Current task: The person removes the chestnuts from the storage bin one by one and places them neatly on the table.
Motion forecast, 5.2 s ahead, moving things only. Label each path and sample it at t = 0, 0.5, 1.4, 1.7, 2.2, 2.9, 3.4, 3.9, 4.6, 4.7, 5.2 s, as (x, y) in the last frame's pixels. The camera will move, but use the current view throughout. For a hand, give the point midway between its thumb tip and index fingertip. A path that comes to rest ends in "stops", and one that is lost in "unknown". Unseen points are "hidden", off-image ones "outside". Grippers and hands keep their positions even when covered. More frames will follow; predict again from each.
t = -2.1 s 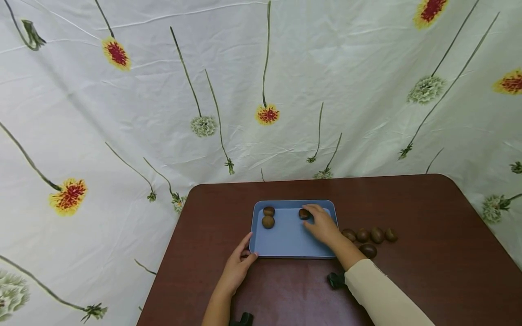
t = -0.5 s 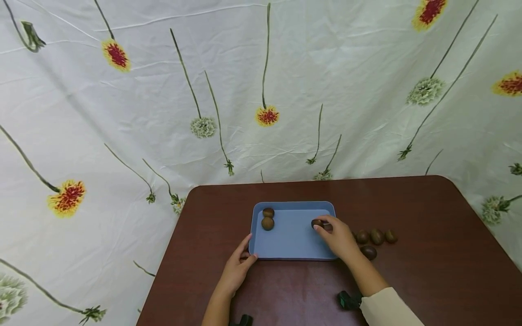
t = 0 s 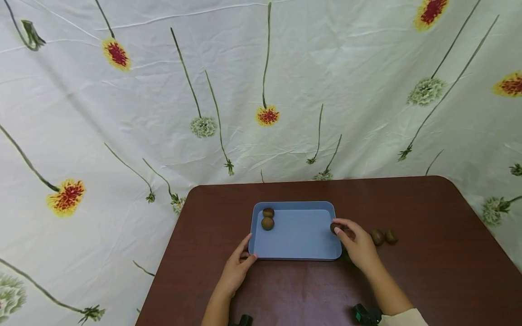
brown chestnut: (336, 228) (357, 233) (386, 253) stops
right hand: (323, 223) (344, 229) (376, 249) (376, 251) (374, 251) (379, 248) (371, 244) (355, 243) (327, 246) (321, 247) (301, 244)

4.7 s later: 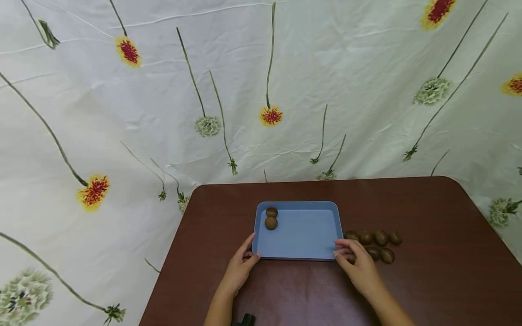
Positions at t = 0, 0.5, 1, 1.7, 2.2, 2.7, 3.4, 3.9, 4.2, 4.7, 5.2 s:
brown chestnut: (271, 223) (271, 223) (271, 223) (271, 223) (271, 223) (271, 225) (275, 229) (281, 227) (287, 225) (308, 223) (335, 226)
right hand: (323, 247) (304, 243) (283, 234) (267, 226) (263, 224) (260, 226) (263, 229) (269, 228) (274, 225) (292, 220) (320, 224)

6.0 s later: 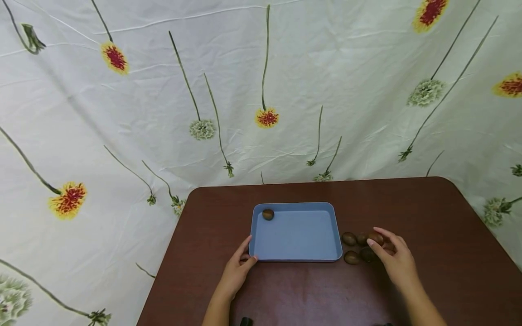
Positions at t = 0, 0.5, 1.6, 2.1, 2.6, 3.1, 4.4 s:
brown chestnut: (376, 239) (396, 244) (399, 256) stops
right hand: (361, 232) (381, 239) (385, 248) (387, 249) (394, 244) (390, 238) (315, 236)

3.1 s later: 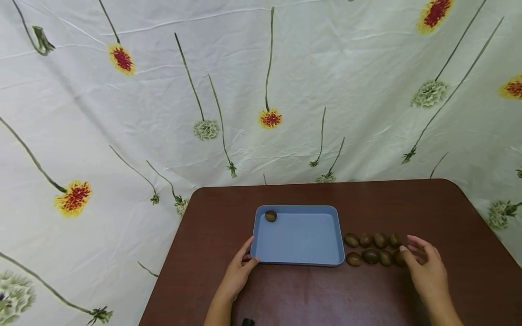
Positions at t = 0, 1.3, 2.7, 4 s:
right hand: (393, 240) (318, 237) (267, 225) (258, 224)

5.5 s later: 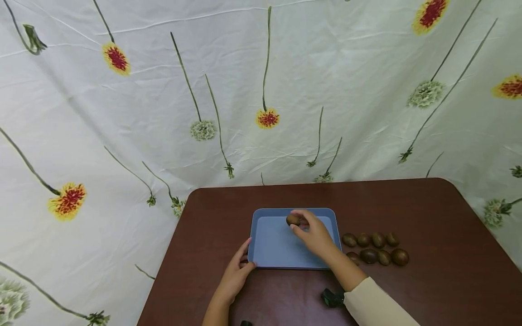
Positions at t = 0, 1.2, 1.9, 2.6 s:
brown chestnut: (293, 220) (364, 224) (415, 239) (418, 253)
right hand: (280, 219) (351, 220) (402, 234) (409, 248)

